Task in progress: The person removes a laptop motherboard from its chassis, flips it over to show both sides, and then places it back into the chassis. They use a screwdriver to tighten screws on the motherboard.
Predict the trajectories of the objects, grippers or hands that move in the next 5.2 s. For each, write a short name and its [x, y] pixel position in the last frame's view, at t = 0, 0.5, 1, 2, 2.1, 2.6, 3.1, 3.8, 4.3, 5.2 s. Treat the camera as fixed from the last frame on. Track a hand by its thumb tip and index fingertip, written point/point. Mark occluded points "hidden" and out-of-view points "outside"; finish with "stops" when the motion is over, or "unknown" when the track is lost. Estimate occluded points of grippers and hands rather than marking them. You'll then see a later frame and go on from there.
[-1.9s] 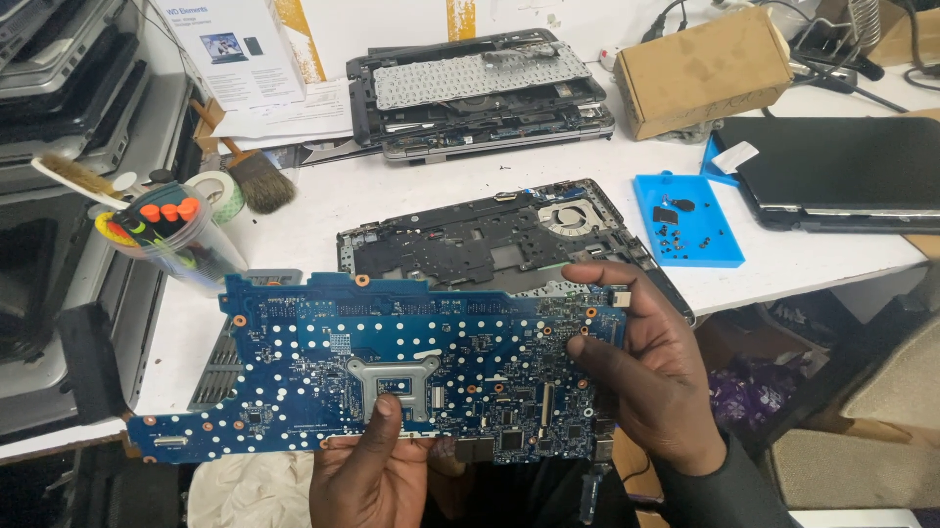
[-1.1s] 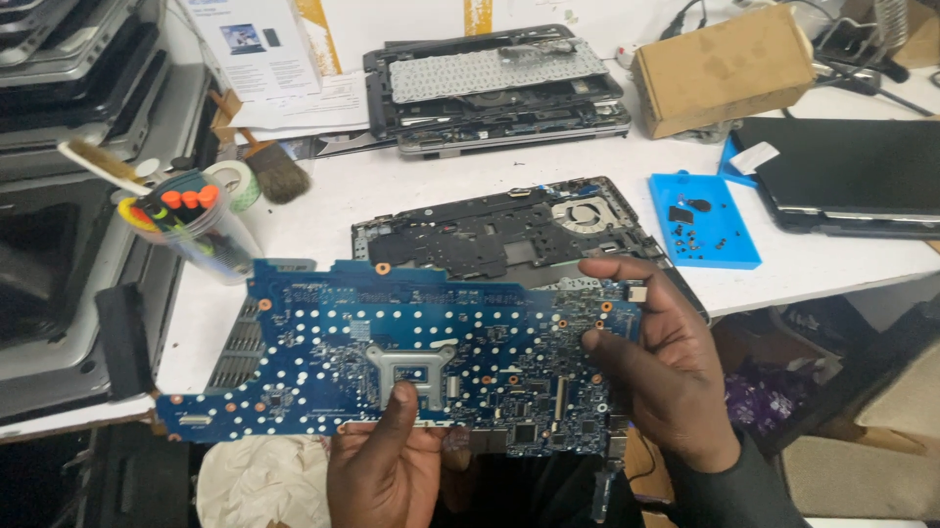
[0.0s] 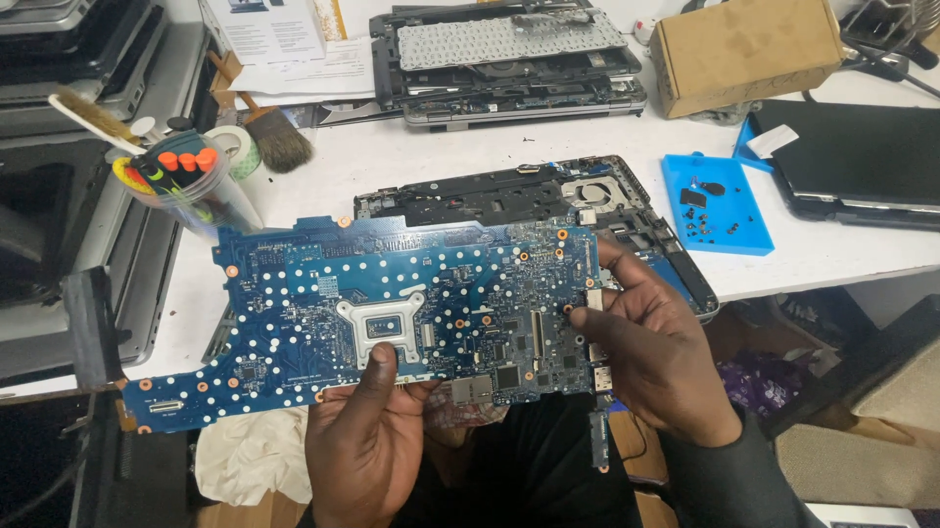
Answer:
blue laptop motherboard: [399, 312] [406, 319] [418, 315] [429, 308] [431, 307] [396, 323] [423, 299] [454, 235] [484, 298] [493, 325]
small green wireless card with white label: hidden hidden hidden hidden hidden hidden hidden [410, 307] [382, 329] [384, 348]
larger wireless card with white label: hidden hidden hidden hidden hidden hidden hidden [444, 348] [402, 375] [401, 399]
left hand: [382, 351]/[388, 387] [396, 357]/[390, 333] [406, 365]/[378, 302] [447, 391]/[447, 368] [437, 376]/[447, 382] [396, 366]/[338, 316] [391, 342]/[404, 350] [401, 338]/[416, 299] [365, 385]/[365, 321] [329, 364]/[352, 333]
right hand: [572, 310]/[560, 245] [575, 312]/[580, 243] [575, 310]/[571, 241] [567, 309]/[567, 234] [571, 307]/[572, 229] [563, 308]/[582, 219] [584, 318]/[586, 242] [387, 491]/[390, 372] [649, 326]/[649, 292] [673, 321]/[683, 264]

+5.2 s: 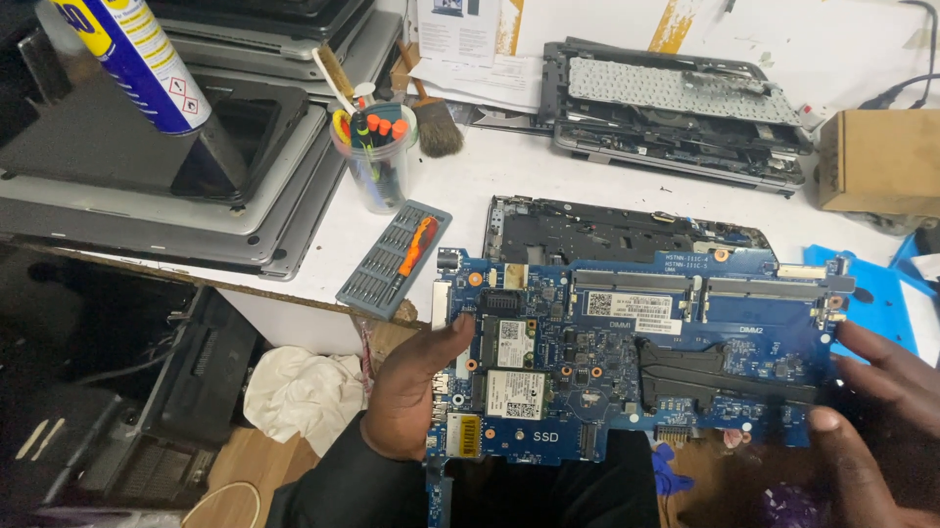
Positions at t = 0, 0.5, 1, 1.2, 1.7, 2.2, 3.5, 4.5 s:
blue laptop motherboard: [626, 356] [625, 359] [620, 356] [618, 355] [624, 354] [498, 223] [652, 312] [596, 301]
small green wireless card with white label: [513, 343] [515, 349] [515, 344] [514, 343] [510, 345] [367, 260] [554, 294] [549, 289]
larger wireless card with white label: [515, 395] [518, 400] [515, 395] [513, 394] [511, 394] [391, 298] [556, 327] [553, 317]
left hand: [462, 340]/[485, 320] [465, 341]/[493, 310] [421, 304]/[444, 257] [417, 301]/[474, 262] [424, 303]/[454, 255] [338, 255]/[390, 239] [558, 276]/[570, 261] [412, 259]/[408, 245]
right hand: [820, 415]/[849, 361] [819, 412]/[834, 368] [811, 410]/[826, 366] [812, 412]/[824, 368] [811, 414]/[830, 369] [663, 454]/[659, 384] [830, 380]/[841, 340] [763, 354]/[764, 305]

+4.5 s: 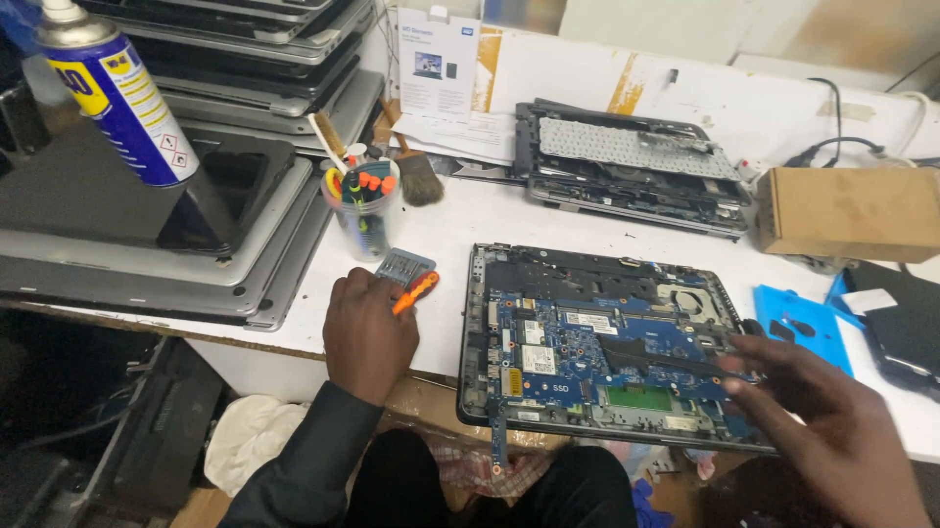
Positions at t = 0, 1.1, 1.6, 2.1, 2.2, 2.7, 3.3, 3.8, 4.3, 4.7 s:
orange and red screwdriver: [416, 290] [573, 287] [571, 285] [560, 294] [560, 295] [561, 301] [562, 309] [564, 312] [570, 317] [590, 303]
left hand: [400, 307]/[397, 293] [530, 348]/[543, 304] [532, 346]/[543, 307] [532, 348]/[545, 309] [531, 349]/[544, 311] [530, 349]/[543, 312] [528, 342]/[548, 321] [521, 343]/[550, 321] [529, 347]/[551, 321] [529, 342]/[560, 310]
right hand: [731, 390]/[728, 345] [572, 293]/[555, 281] [569, 292]/[552, 286] [555, 310]/[566, 300] [547, 309]/[571, 302] [594, 301]/[536, 303] [594, 317]/[543, 317] [597, 320]/[549, 321] [576, 317]/[565, 326] [597, 303]/[586, 305]

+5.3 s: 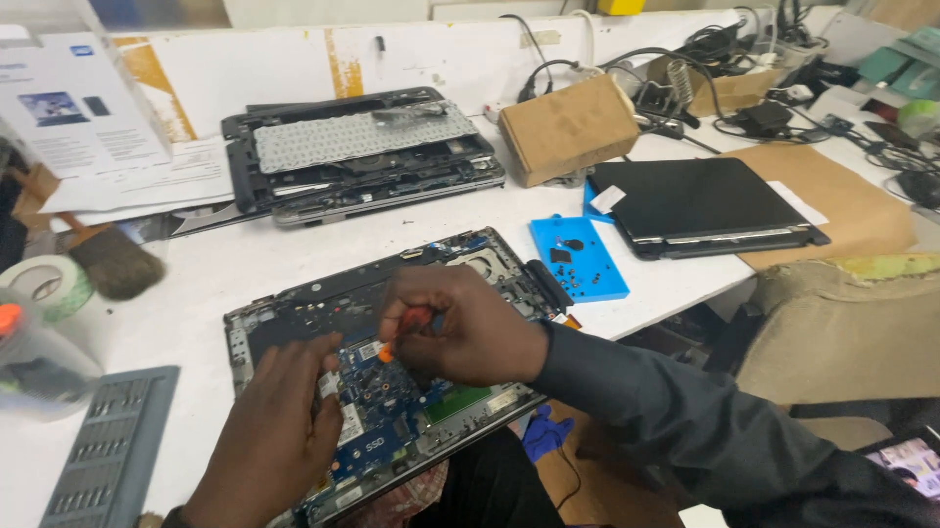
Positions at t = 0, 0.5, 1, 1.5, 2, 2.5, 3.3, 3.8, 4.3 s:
orange and red screwdriver: [399, 334] [409, 323] [454, 308] [589, 367] [794, 298] [782, 312] [404, 370] [415, 368] [443, 435]
small green wireless card with white label: [329, 383] [325, 382] [379, 359] [458, 317] [516, 287] [559, 263] stops
left hand: [333, 401]/[339, 338] [302, 363]/[339, 342] [384, 351]/[386, 371] [550, 262]/[528, 263] [588, 262]/[596, 260] [576, 247]/[575, 232] [272, 489]/[271, 459] [365, 454]/[361, 461] [367, 486]/[384, 489]
right hand: [394, 342]/[386, 340] [401, 328]/[400, 331] [457, 309]/[455, 311] [605, 361]/[610, 371] [805, 308]/[841, 300] [800, 327]/[829, 312] [390, 378]/[380, 341] [405, 372]/[400, 351] [447, 442]/[445, 422]

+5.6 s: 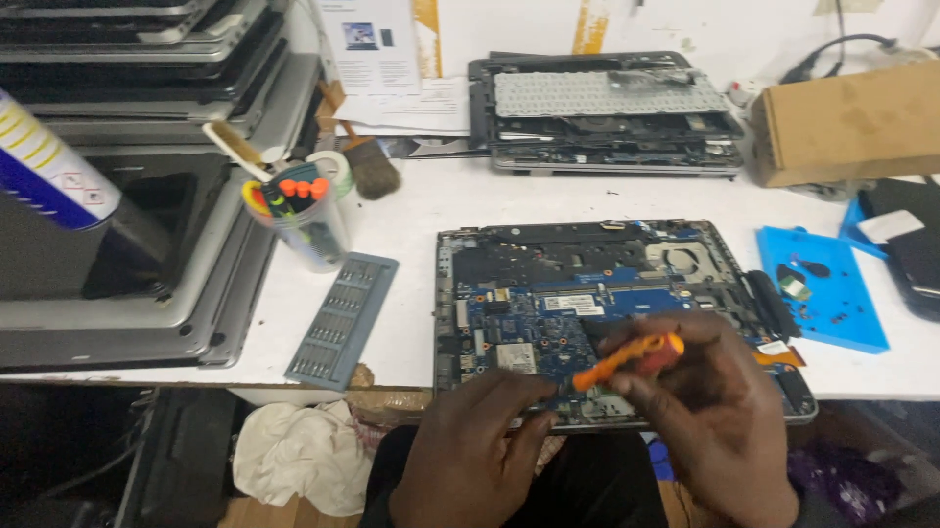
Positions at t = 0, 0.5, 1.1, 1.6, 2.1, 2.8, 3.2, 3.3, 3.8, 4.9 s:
orange and red screwdriver: [614, 364] [575, 288] [572, 305] [571, 321] [570, 319] [562, 304] [560, 307] [562, 305] [562, 304] [573, 336]
left hand: [547, 412]/[550, 391] [526, 375]/[524, 336] [529, 374]/[533, 357] [538, 373]/[551, 353] [535, 375]/[545, 349] [547, 334]/[570, 320] [545, 329]/[575, 317] [549, 329]/[566, 318] [559, 343]/[572, 306] [541, 359]/[543, 353]
right hand: [619, 385]/[642, 335] [569, 302]/[593, 260] [559, 321]/[583, 279] [574, 341]/[571, 301] [569, 329]/[574, 317] [565, 315]/[560, 292] [571, 319]/[560, 284] [550, 324]/[562, 292] [566, 317]/[561, 285] [571, 339]/[553, 323]

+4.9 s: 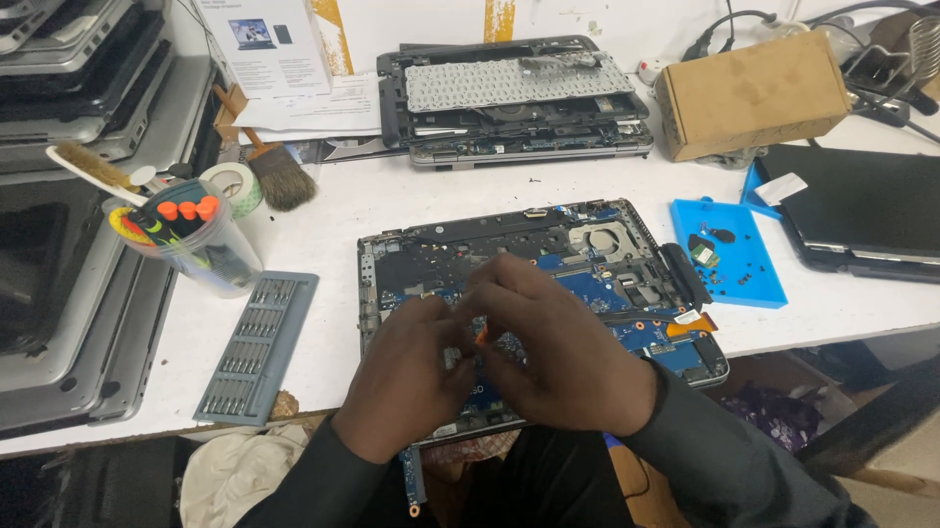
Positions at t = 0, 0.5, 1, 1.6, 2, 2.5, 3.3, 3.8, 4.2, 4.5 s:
orange and red screwdriver: [482, 336] [551, 308] [567, 313] [610, 319] [628, 325] [865, 300] [865, 299] [727, 289] [579, 329] [573, 322]
left hand: [467, 359]/[468, 352] [468, 356]/[466, 356] [459, 345]/[450, 352] [501, 329]/[505, 338] [526, 323]/[525, 329] [714, 235]/[720, 255] [718, 218]/[718, 234] [440, 384]/[448, 327] [447, 383]/[452, 344] [444, 371]/[443, 326]
right hand: [480, 339]/[460, 326] [552, 298]/[548, 292] [570, 301]/[572, 296] [623, 312]/[614, 310] [642, 332]/[629, 334] [881, 302]/[907, 299] [894, 308]/[931, 298] [752, 279]/[767, 267] [594, 314]/[606, 301] [585, 313]/[599, 292]

